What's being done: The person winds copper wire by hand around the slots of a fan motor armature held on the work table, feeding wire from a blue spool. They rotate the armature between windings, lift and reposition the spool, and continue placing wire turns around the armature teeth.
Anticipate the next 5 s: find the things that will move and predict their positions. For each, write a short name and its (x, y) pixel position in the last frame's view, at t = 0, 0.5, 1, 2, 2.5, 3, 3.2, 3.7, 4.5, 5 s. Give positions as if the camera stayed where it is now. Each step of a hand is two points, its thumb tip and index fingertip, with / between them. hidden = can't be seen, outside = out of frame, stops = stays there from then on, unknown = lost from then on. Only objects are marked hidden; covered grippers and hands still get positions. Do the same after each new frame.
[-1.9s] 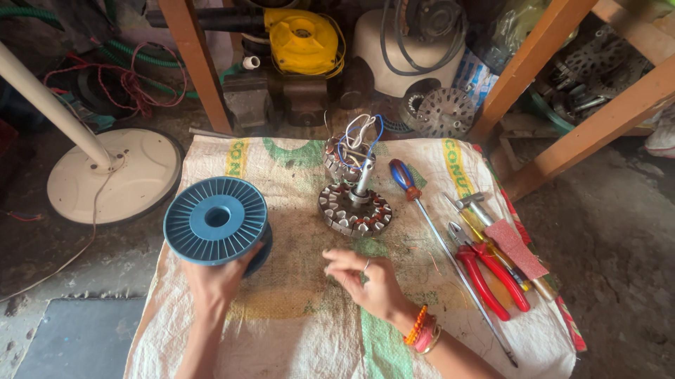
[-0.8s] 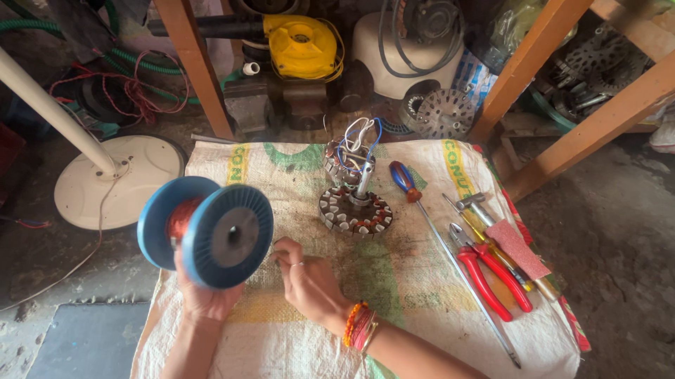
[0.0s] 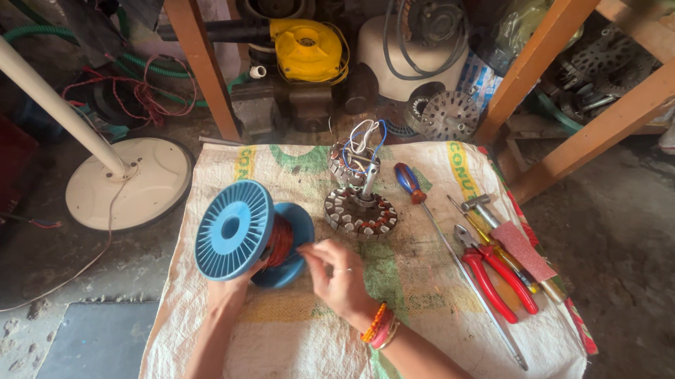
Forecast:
blue spool of copper wire: (254, 236) (246, 259) (245, 257) (243, 230) (263, 253) (178, 240) (173, 235) (252, 234) (214, 235) (244, 230)
left hand: (263, 257)/(244, 235) (203, 256)/(243, 242) (213, 248)/(239, 237) (245, 253)/(249, 232) (251, 264)/(244, 235) (164, 242)/(200, 218) (151, 246)/(189, 212) (249, 253)/(240, 231) (195, 246)/(216, 224) (252, 250)/(249, 232)
right hand: (304, 254)/(311, 242) (334, 245)/(336, 231) (339, 234)/(343, 220) (279, 305)/(262, 296) (321, 249)/(323, 239) (299, 267)/(302, 233) (290, 289)/(273, 258) (300, 276)/(292, 270) (298, 268)/(303, 241) (289, 298)/(262, 279)

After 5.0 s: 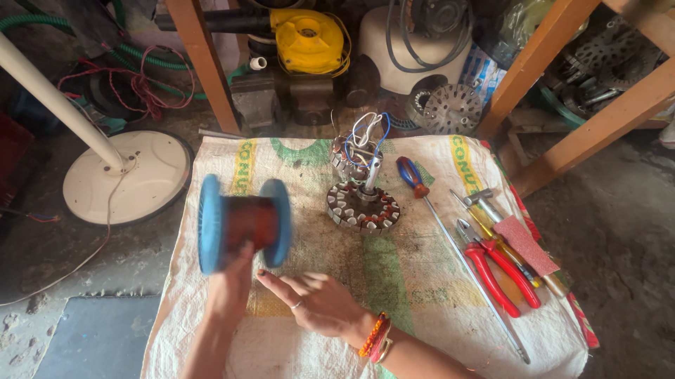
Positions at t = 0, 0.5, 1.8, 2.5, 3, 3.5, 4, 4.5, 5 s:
blue spool of copper wire: (246, 223) (271, 255) (265, 237) (215, 224) (245, 225) (233, 221) (224, 225) (229, 230) (229, 230)
left hand: (254, 243)/(251, 225) (255, 266)/(258, 235) (261, 251)/(255, 226) (197, 239)/(220, 217) (270, 248)/(242, 227) (259, 239)/(210, 224) (254, 239)/(188, 237) (330, 256)/(336, 246) (343, 226)/(356, 229)
right hand: (291, 291)/(264, 272) (325, 242)/(344, 210) (326, 242)/(325, 217) (292, 280)/(301, 230) (309, 265)/(302, 228) (300, 289)/(288, 242) (344, 237)/(346, 218) (356, 236)/(360, 221) (360, 240)/(369, 221)

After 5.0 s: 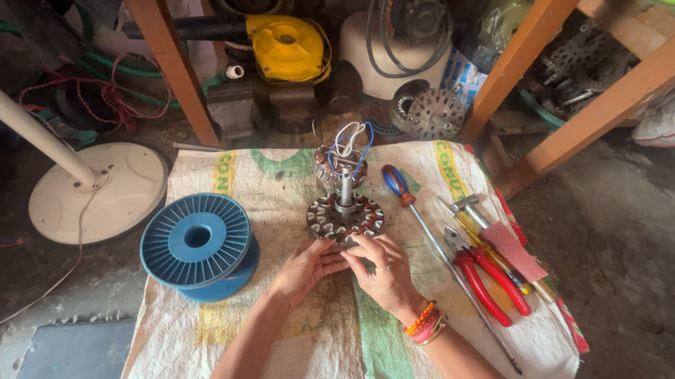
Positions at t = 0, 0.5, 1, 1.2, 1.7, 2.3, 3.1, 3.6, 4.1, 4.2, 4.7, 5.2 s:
thin copper wire strand: (343, 251) (353, 248) (351, 249) (351, 251) (352, 250) (333, 283) (334, 287) (346, 276) (334, 291) (330, 290) (337, 268) (349, 266)
left hand: (328, 238)/(342, 241) (335, 252)/(343, 255) (337, 253)/(347, 254) (336, 252)/(350, 252) (335, 253)/(348, 253) (329, 243)/(348, 248) (337, 265)/(344, 258) (344, 275)/(353, 269) (340, 255)/(357, 254) (339, 256)/(352, 250) (346, 259)/(352, 268) (350, 266)/(356, 280)
right hand: (346, 255)/(356, 235) (358, 246)/(368, 243) (359, 245)/(367, 215) (366, 243)/(376, 207) (364, 244)/(372, 214) (344, 275)/(346, 263) (371, 244)/(371, 227) (358, 246)/(363, 222) (362, 251)/(364, 229) (356, 256)/(354, 236) (367, 246)/(368, 218) (359, 245)/(364, 220)

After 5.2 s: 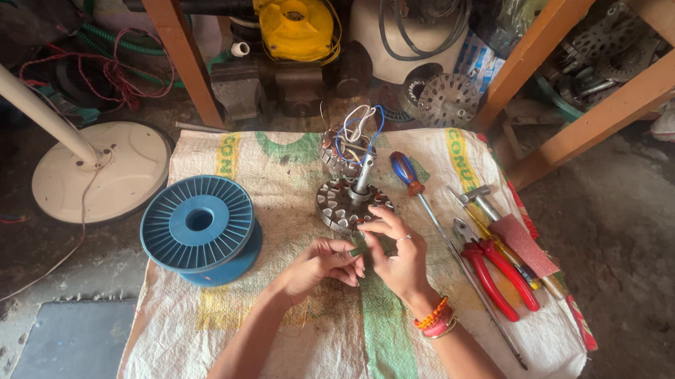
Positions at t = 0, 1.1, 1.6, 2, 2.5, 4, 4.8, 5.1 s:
thin copper wire strand: (354, 253) (350, 245) (357, 254) (349, 246) (348, 244) (343, 280) (350, 252) (352, 253)
left hand: (355, 252)/(361, 267) (347, 249)/(354, 255) (359, 255)/(366, 269) (350, 246)/(367, 251) (348, 246)/(356, 256) (329, 223)/(348, 244) (350, 241)/(361, 249) (353, 245)/(358, 244)
right hand: (366, 232)/(373, 206) (376, 235)/(376, 206) (368, 234)/(373, 207) (361, 248)/(360, 227) (377, 241)/(372, 214) (384, 217)/(404, 196) (355, 259)/(359, 256) (358, 262)/(370, 252)

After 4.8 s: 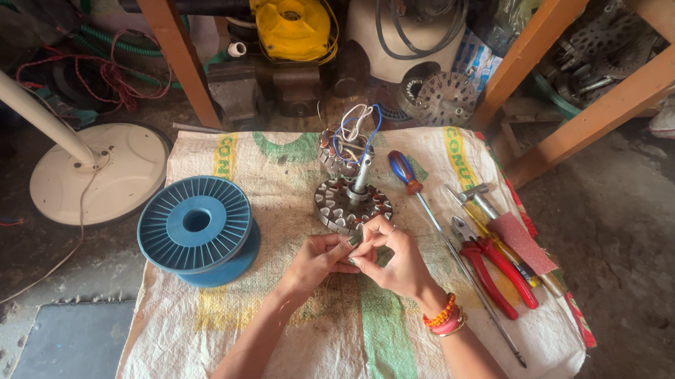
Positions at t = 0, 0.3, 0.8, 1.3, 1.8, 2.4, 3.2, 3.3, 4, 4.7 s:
thin copper wire strand: (350, 252) (352, 252) (367, 243) (365, 251) (358, 257) (345, 251) (350, 238) (346, 240) (339, 243) (345, 246)
left hand: (350, 241)/(360, 249) (353, 245)/(358, 244) (356, 256)/(360, 248) (359, 258)/(363, 251) (355, 260)/(354, 254) (336, 255)/(333, 257) (343, 243)/(340, 237) (340, 243)/(341, 236) (329, 246)/(334, 239) (344, 249)/(348, 249)
right hand: (355, 259)/(359, 255) (358, 261)/(370, 252) (393, 221)/(392, 210) (377, 226)/(379, 208) (377, 234)/(376, 208) (375, 234)/(374, 207) (361, 239)/(357, 209) (362, 239)/(358, 209) (363, 239)/(361, 209) (359, 242)/(363, 205)

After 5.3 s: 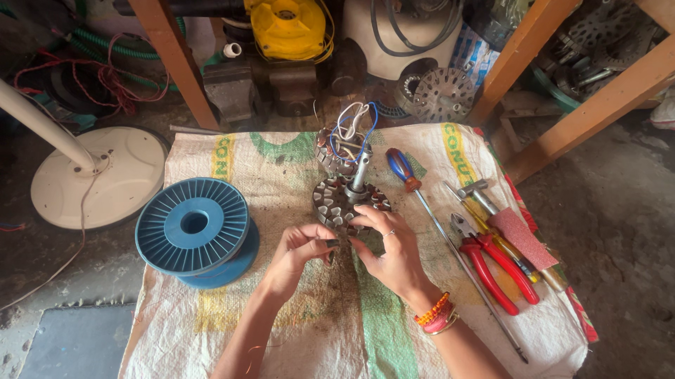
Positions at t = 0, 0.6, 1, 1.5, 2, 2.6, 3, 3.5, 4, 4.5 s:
thin copper wire strand: (333, 253) (373, 248) (353, 256) (364, 271) (363, 283) (350, 257) (350, 242) (358, 254) (356, 242) (350, 250)
left hand: (329, 246)/(335, 249) (352, 254)/(365, 260) (351, 249)/(360, 245) (346, 248)/(352, 244) (352, 247)/(362, 250) (354, 248)/(361, 249) (345, 245)/(355, 242) (354, 260)/(367, 255) (351, 243)/(366, 249) (348, 244)/(355, 247)
right hand: (354, 240)/(359, 205) (378, 226)/(383, 203) (363, 267)/(363, 249) (377, 232)/(374, 214) (371, 232)/(370, 203) (362, 274)/(353, 259) (377, 233)/(373, 210) (365, 233)/(365, 206) (375, 234)/(377, 206) (364, 258)/(360, 255)

